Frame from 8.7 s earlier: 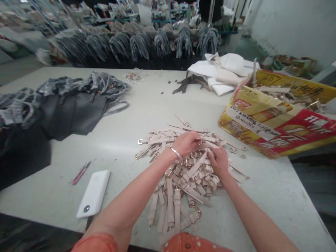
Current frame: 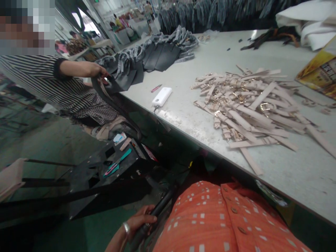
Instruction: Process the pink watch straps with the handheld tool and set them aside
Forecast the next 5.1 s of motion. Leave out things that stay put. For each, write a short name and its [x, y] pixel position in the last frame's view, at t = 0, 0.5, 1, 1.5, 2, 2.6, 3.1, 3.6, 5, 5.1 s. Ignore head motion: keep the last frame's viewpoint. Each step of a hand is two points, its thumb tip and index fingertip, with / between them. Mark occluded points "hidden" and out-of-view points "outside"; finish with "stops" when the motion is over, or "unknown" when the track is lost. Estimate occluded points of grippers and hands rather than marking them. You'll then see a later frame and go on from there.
black handheld trimmer: [160, 208] [176, 193] [199, 167] [222, 155] [238, 161] [245, 162] [257, 162] [258, 164] [257, 157] [256, 156]
pink strap with gold buckle: [251, 143] [251, 143] [251, 143] [266, 143] [291, 164] [292, 169] [299, 174] [298, 173] [295, 172] [294, 171]
left hand: [157, 218]/[159, 211] [166, 207]/[172, 193] [184, 195]/[190, 174] [202, 166]/[207, 162] [223, 174]/[229, 163] [239, 177]/[237, 154] [251, 180]/[246, 160] [248, 179]/[245, 165] [248, 169]/[241, 160] [247, 169]/[242, 160]

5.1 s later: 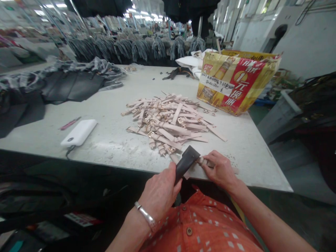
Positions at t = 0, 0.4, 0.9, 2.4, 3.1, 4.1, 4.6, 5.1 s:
black handheld trimmer: [184, 164] [184, 167] [184, 167] [184, 167] [189, 159] [185, 156] [184, 168] [184, 169]
left hand: [179, 179]/[176, 172] [177, 185]/[175, 178] [179, 184]/[176, 178] [177, 184]/[175, 180] [186, 173]/[180, 170] [182, 171]/[176, 167] [179, 185]/[174, 177] [179, 187]/[175, 180]
right hand: [204, 163]/[202, 161] [205, 163]/[199, 159] [208, 165]/[201, 158] [203, 154]/[203, 156] [205, 153]/[204, 154] [210, 165]/[208, 161] stops

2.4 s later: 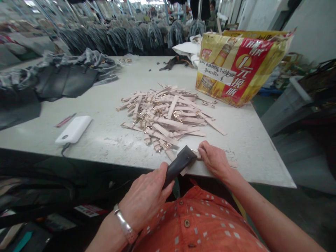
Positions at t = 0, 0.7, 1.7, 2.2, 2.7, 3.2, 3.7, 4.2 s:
black handheld trimmer: [178, 165] [184, 156] [180, 152] [178, 165] [179, 166] [180, 164] [178, 154] [187, 165]
pink strap with gold buckle: [201, 155] [202, 156] [207, 157] [206, 157] [206, 157] [206, 156] [204, 159] [210, 159]
left hand: [170, 182]/[169, 178] [180, 170]/[175, 167] [176, 168]/[171, 164] [172, 183]/[168, 175] [172, 185]/[169, 177] [175, 180]/[170, 178] [174, 170]/[169, 166] [179, 179]/[175, 175]
right hand: [200, 150]/[201, 151] [202, 148]/[201, 149] [207, 161]/[206, 157] [207, 160]/[205, 157] [207, 160]/[206, 157] [207, 160]/[206, 157] [207, 163]/[204, 158] [207, 164]/[201, 148]

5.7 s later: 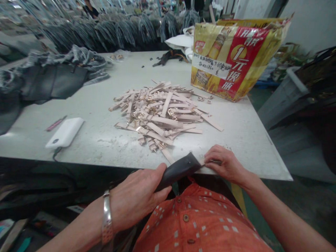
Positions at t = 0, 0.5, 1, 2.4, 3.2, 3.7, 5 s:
black handheld trimmer: [177, 170] [179, 159] [186, 163] [165, 163] [169, 165] [166, 163] [182, 161]
pink strap with gold buckle: [204, 162] [198, 164] [206, 162] [232, 122] stops
pink strap with gold buckle: [211, 122] [211, 122] [211, 122] [211, 122] [208, 115] [203, 153] [206, 157]
left hand: [170, 186]/[167, 180] [173, 175]/[170, 171] [179, 176]/[175, 171] [158, 179]/[156, 176] [161, 183]/[159, 180] [158, 183]/[156, 177] [175, 174]/[171, 168]
right hand: [208, 165]/[206, 165] [208, 164]/[209, 159] [208, 163]/[208, 160] [240, 120]/[237, 122] [210, 117]/[206, 112] [205, 158]/[201, 150] [211, 160]/[204, 159]

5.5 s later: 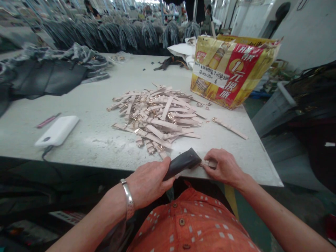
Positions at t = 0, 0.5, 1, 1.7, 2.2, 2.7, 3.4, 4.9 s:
black handheld trimmer: [181, 164] [183, 164] [194, 167] [199, 163] [187, 155] [200, 160] [201, 160] [183, 170]
pink strap with gold buckle: [208, 163] [211, 163] [217, 165] [220, 165] [212, 162] [218, 164] [219, 164] [207, 168]
left hand: [173, 176]/[170, 171] [173, 176]/[170, 172] [183, 179]/[180, 175] [187, 175]/[184, 171] [179, 169]/[174, 164] [190, 171]/[186, 167] [191, 171]/[187, 167] [171, 185]/[170, 175]
right hand: [207, 165]/[206, 162] [214, 168]/[209, 160] [216, 168]/[211, 163] [216, 168]/[213, 149] [216, 167]/[212, 151] [216, 168]/[213, 152] [214, 166]/[213, 153] [209, 168]/[204, 165]

